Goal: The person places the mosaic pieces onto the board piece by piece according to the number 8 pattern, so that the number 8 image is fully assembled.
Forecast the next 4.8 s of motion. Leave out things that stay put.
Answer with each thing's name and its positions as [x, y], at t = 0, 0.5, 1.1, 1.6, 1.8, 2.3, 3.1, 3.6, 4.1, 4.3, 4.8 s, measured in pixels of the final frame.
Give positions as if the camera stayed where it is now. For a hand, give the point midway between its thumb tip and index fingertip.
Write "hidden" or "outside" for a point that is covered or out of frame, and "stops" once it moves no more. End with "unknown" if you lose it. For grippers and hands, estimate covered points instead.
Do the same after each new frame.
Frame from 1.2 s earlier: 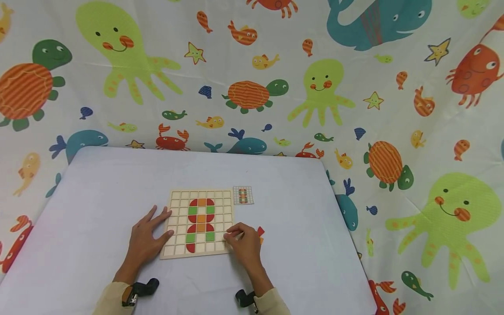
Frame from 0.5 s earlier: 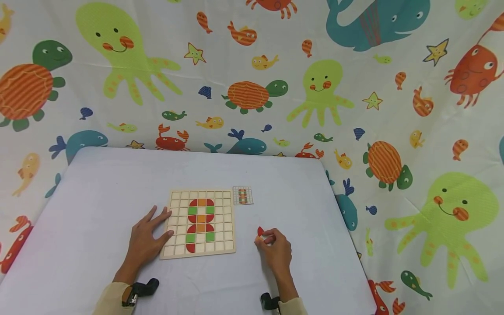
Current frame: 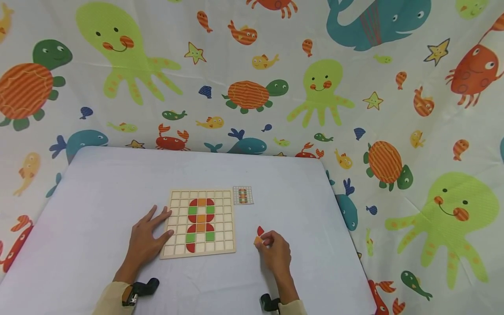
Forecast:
orange square mosaic tile: [257, 241] [250, 241] [235, 240] [214, 243] [206, 246] [199, 248] stops
red quarter-circle mosaic tile: [260, 230] [260, 230] [260, 230] [260, 230] [260, 230] [260, 230] [260, 230] [260, 231] [252, 233] [240, 235] [219, 242]
right hand: [255, 243] [249, 242] [234, 241] [212, 242] [204, 245] [197, 247] [235, 233] [254, 232] [246, 234] [235, 236] [214, 242]

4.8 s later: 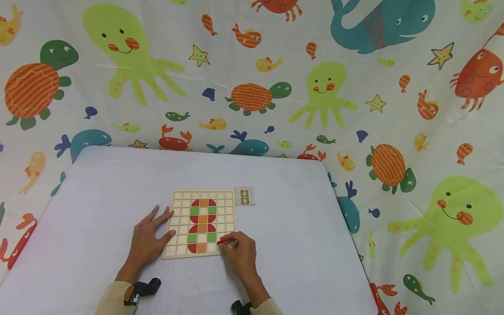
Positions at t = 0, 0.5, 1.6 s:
red quarter-circle mosaic tile: [221, 242] [219, 243] [211, 246]
right hand: [216, 243] [211, 243] [204, 247]

